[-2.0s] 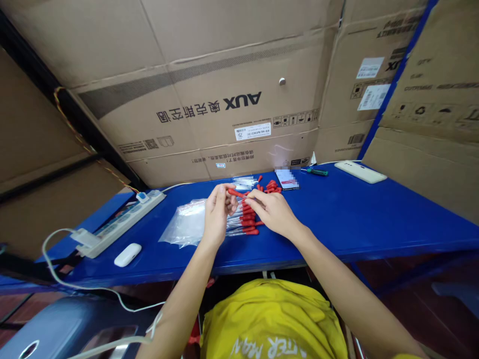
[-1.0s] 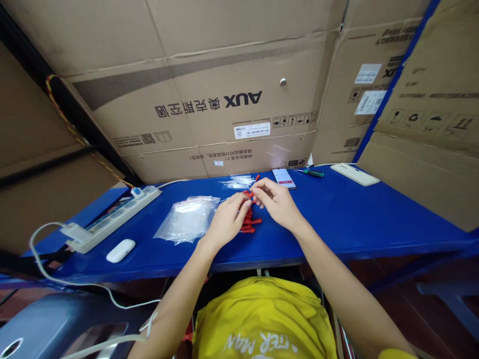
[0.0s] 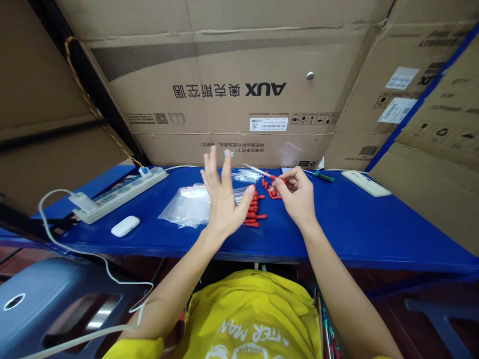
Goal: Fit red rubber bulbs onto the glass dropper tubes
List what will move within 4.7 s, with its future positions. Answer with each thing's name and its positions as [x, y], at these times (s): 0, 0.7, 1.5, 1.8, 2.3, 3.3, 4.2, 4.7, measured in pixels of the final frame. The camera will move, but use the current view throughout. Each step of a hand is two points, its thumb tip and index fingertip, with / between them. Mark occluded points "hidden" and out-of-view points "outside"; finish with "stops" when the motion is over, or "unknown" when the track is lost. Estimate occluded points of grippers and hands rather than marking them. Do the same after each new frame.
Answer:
red rubber bulb: [274, 178] [272, 182] [259, 188] [253, 191] [247, 194] stops
clear glass dropper tube: [257, 171] [250, 178] [243, 186] [239, 190] hidden hidden hidden hidden
left hand: [259, 186]/[233, 149] [257, 203]/[271, 160] [233, 171]/[233, 179] [218, 169]/[224, 184] [217, 181]/[216, 195] [212, 181]/[216, 193] [216, 179]/[215, 193] [218, 179]/[216, 193]
right hand: [274, 179]/[281, 181] [267, 181]/[275, 185] [255, 192]/[260, 191] [251, 194]/[254, 194] [246, 198]/[250, 201] stops

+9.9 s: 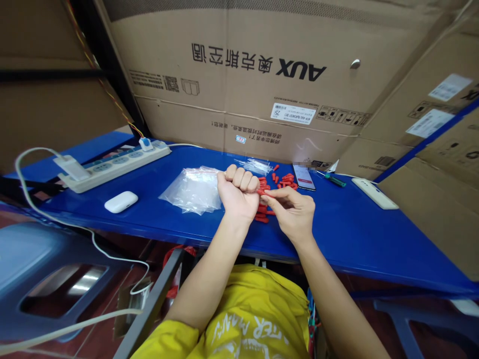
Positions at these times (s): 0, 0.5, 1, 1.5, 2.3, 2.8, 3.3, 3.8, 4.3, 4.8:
red rubber bulb: [263, 192] [266, 193] [266, 192] [266, 192] [276, 189] [273, 191] [265, 196] [262, 198] [261, 188] [261, 179]
clear glass dropper tube: hidden hidden hidden hidden [259, 197] [262, 206] [256, 207] [253, 207] [245, 191] [244, 180]
left hand: [229, 166]/[228, 185] [231, 168]/[231, 186] [233, 168]/[231, 186] [233, 169]/[232, 186] [257, 206]/[261, 208] [270, 214]/[274, 217] [271, 206]/[266, 222] [268, 204]/[259, 220] [266, 202]/[260, 218] [237, 181]/[236, 171]
right hand: [262, 198]/[264, 196] [263, 197]/[266, 196] [266, 196]/[265, 195] [266, 197]/[266, 196] [277, 192]/[271, 183] [276, 183]/[268, 186] [271, 184]/[263, 190] [265, 188]/[266, 199] [259, 195]/[261, 198] [268, 169]/[268, 169]

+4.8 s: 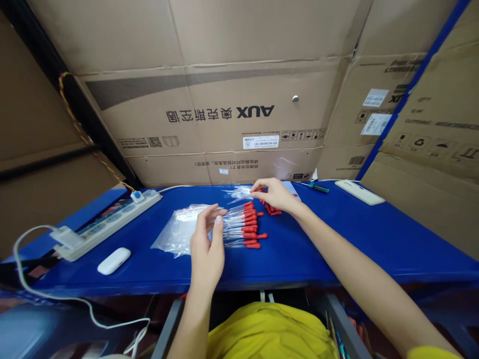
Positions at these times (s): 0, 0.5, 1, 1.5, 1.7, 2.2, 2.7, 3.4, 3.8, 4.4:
clear glass dropper tube: hidden hidden hidden hidden [244, 193] [244, 179] [253, 186] [255, 188] [257, 187] [258, 183]
red rubber bulb: hidden hidden hidden hidden hidden [276, 194] [276, 194] [275, 192] [272, 185] [269, 182]
left hand: [218, 217]/[218, 207] [240, 190]/[244, 189] [243, 199]/[246, 199] [243, 199]/[245, 198] [244, 200]/[246, 197] [245, 182]/[245, 182] [255, 189]/[254, 191] [257, 190]/[256, 192] [258, 189]/[257, 192] [259, 185]/[260, 188]
right hand: [251, 195]/[251, 195] [249, 199]/[247, 200] [269, 186]/[266, 188] [272, 186]/[269, 187] [273, 186]/[271, 187] [274, 190]/[272, 190] [278, 196]/[273, 195] [277, 193]/[272, 193] [270, 188]/[268, 184] [263, 185]/[263, 182]

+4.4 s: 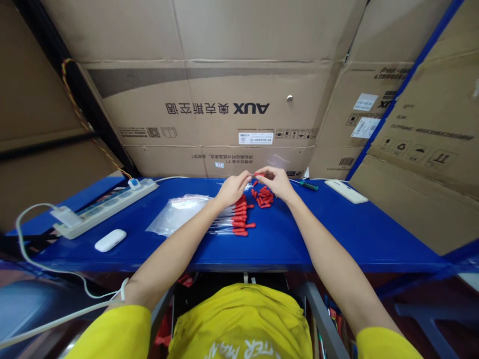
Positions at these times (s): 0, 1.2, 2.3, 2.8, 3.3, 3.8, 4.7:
clear glass dropper tube: [250, 177] [250, 179] [247, 180] [246, 177] [244, 179] [239, 172] hidden
red rubber bulb: [260, 176] [257, 178] [258, 179] [257, 175] [254, 180] [252, 179] [242, 183]
left hand: [251, 178]/[252, 182] [251, 181]/[250, 187] [251, 181]/[251, 182] [242, 172]/[235, 187] [239, 173]/[232, 187] [222, 159]/[229, 166] [223, 154]/[224, 169]
right hand: [254, 178]/[255, 175] [253, 179]/[254, 178] [254, 179]/[255, 178] [255, 175]/[257, 176] [253, 176]/[255, 178] [248, 175]/[252, 176] [239, 184]/[241, 195]

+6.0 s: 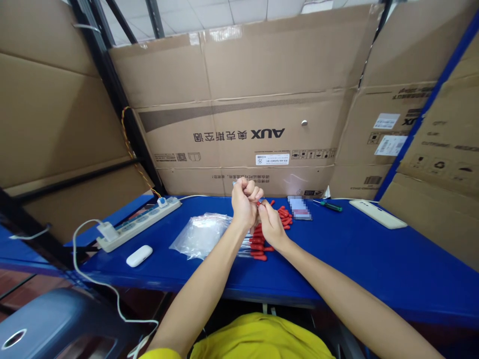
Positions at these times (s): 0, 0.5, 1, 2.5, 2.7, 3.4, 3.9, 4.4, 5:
clear glass dropper tube: hidden hidden hidden hidden hidden hidden [252, 194] [244, 218] [246, 219]
red rubber bulb: [259, 202] [260, 202] [254, 202] [257, 201] [256, 202] [258, 202] [262, 198] [259, 218] [260, 216]
left hand: [242, 174]/[243, 192] [243, 174]/[244, 193] [234, 176]/[234, 191] [240, 178]/[239, 192] [239, 178]/[238, 192] [241, 180]/[242, 193] [234, 184]/[240, 186] [241, 197]/[244, 199] [252, 210]/[255, 208]
right hand: [259, 204]/[259, 215] [258, 204]/[259, 213] [255, 204]/[254, 215] [257, 204]/[257, 213] [256, 204]/[256, 214] [256, 204]/[257, 214] [259, 199]/[259, 201] [256, 215]/[258, 218] [264, 211]/[263, 210]

